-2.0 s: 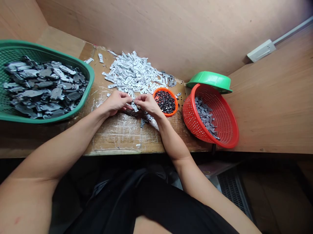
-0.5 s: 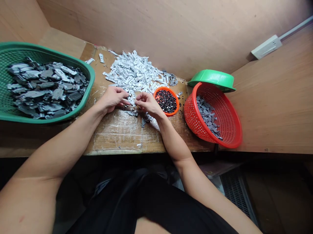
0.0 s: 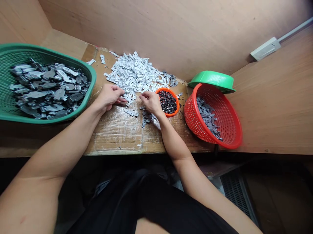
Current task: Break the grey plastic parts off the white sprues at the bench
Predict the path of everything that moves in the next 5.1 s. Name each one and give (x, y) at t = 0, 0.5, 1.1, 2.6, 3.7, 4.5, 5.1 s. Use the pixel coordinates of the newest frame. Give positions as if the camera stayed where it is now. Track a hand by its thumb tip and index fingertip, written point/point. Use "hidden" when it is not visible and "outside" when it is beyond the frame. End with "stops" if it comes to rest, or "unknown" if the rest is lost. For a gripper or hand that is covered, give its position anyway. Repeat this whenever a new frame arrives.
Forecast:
grey plastic part with white plate: (128, 98) (127, 96) (128, 98) (131, 101) (134, 101) (136, 96) (137, 96)
thin grey-white cover plate: hidden (137, 106) (137, 98) (134, 100) hidden hidden hidden
left hand: (126, 94)/(124, 93) (122, 91)/(120, 91) (126, 92)/(122, 92) (134, 97)/(131, 96) (136, 100)/(133, 102) (141, 98)/(134, 103) (142, 99)/(137, 97)
right hand: (138, 97)/(139, 100) (140, 104)/(139, 108) (139, 102)/(140, 104) (129, 99)/(135, 102) (132, 98)/(134, 98) (137, 97)/(137, 98) (135, 96)/(138, 101)

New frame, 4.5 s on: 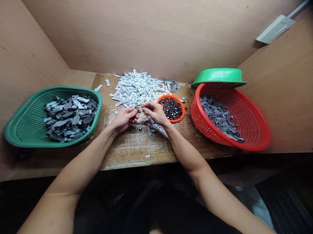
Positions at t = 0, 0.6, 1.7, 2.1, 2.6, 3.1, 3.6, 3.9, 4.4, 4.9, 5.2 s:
grey plastic part with white plate: (138, 109) (139, 109) (143, 116) (144, 117) (143, 114) (144, 114) (135, 104) hidden hidden hidden hidden
grey plastic part with white plate: hidden hidden hidden hidden hidden hidden hidden (136, 117) (137, 114) (135, 111) (138, 110)
left hand: (142, 112)/(138, 116) (144, 112)/(140, 110) (148, 117)/(143, 120) (149, 115)/(143, 118) (146, 115)/(143, 117) (147, 116)/(143, 115) (139, 107)/(134, 103) (126, 97)/(121, 95) (139, 116)/(136, 116) (140, 108)/(135, 109) (140, 113)/(137, 109)
right hand: (139, 110)/(140, 110) (137, 110)/(141, 113) (144, 107)/(147, 115) (140, 112)/(146, 119) (141, 105)/(147, 115) (142, 109)/(147, 114) (151, 98)/(151, 107) (167, 101)/(166, 105) (165, 108)/(162, 107) stops

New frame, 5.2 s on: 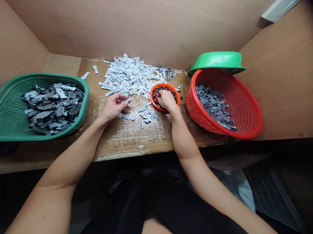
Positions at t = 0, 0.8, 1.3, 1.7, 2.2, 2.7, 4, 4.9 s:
grey plastic part with white plate: (128, 101) (148, 105) (134, 102) (135, 106) (134, 107) (135, 109) (127, 105) (127, 107)
left hand: (132, 104)/(128, 100) (140, 111)/(147, 106) (139, 109)/(137, 100) (138, 104)/(134, 101) (136, 102)/(130, 103) (137, 104)/(132, 105) (127, 100)/(124, 100) (127, 102)/(124, 102)
right hand: (160, 98)/(157, 99) (157, 95)/(156, 95) (137, 102)/(136, 104) (137, 104)/(137, 105) (138, 103)/(139, 103) (137, 106)/(138, 109) (157, 97)/(153, 97) (145, 100)/(149, 103)

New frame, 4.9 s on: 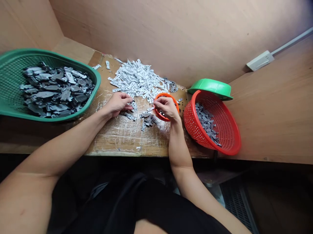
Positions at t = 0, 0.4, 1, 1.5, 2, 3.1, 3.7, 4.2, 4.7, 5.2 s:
thin grey-white cover plate: hidden hidden hidden hidden (144, 96) (139, 101) (138, 106) (139, 106) (137, 102) (134, 104)
left hand: (133, 101)/(132, 101) (134, 102)/(132, 101) (134, 102)/(132, 101) (133, 99)/(129, 98) (131, 98)/(127, 96) stops
right hand: (152, 103)/(154, 107) (132, 107)/(141, 113) (132, 105)/(142, 112) (142, 97)/(143, 101) (145, 98)/(143, 99) (141, 103)/(140, 105) (143, 107)/(142, 110) (144, 107)/(143, 108) (141, 105)/(139, 107) (133, 104)/(134, 107)

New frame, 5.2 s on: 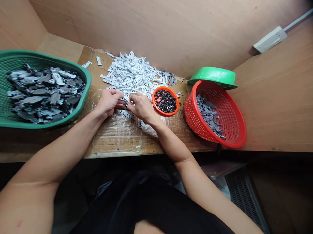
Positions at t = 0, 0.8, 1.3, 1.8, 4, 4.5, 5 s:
left hand: (125, 96)/(122, 95) (126, 95)/(122, 95) (132, 99)/(122, 94) stops
right hand: (129, 102)/(130, 105) (128, 102)/(128, 106) (128, 102)/(126, 105) (125, 106)/(128, 97) (120, 100)/(129, 97) (122, 97)/(129, 96) (125, 96)/(131, 97)

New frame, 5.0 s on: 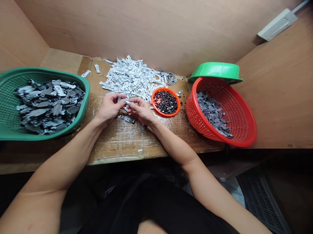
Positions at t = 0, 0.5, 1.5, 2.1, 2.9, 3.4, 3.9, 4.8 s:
grey plastic part with white plate: (128, 102) (128, 109) (131, 102) (133, 105) (134, 108) (134, 106) (100, 80) hidden
flat grey-white plastic part: (128, 120) (128, 120) (128, 120) (128, 120) (128, 120) (128, 120) (128, 120) (132, 109)
left hand: (129, 102)/(126, 98) (131, 108)/(125, 108) (135, 106)/(131, 105) (136, 107)/(131, 109) (140, 110)/(134, 110) (135, 109)/(131, 112) (102, 89)/(102, 83) (131, 105)/(128, 105)
right hand: (124, 101)/(130, 101) (130, 107)/(127, 108) (130, 103)/(135, 100) (131, 98)/(136, 108) (131, 102)/(140, 110) (131, 105)/(140, 109) (156, 94)/(158, 99) (147, 101)/(146, 104)

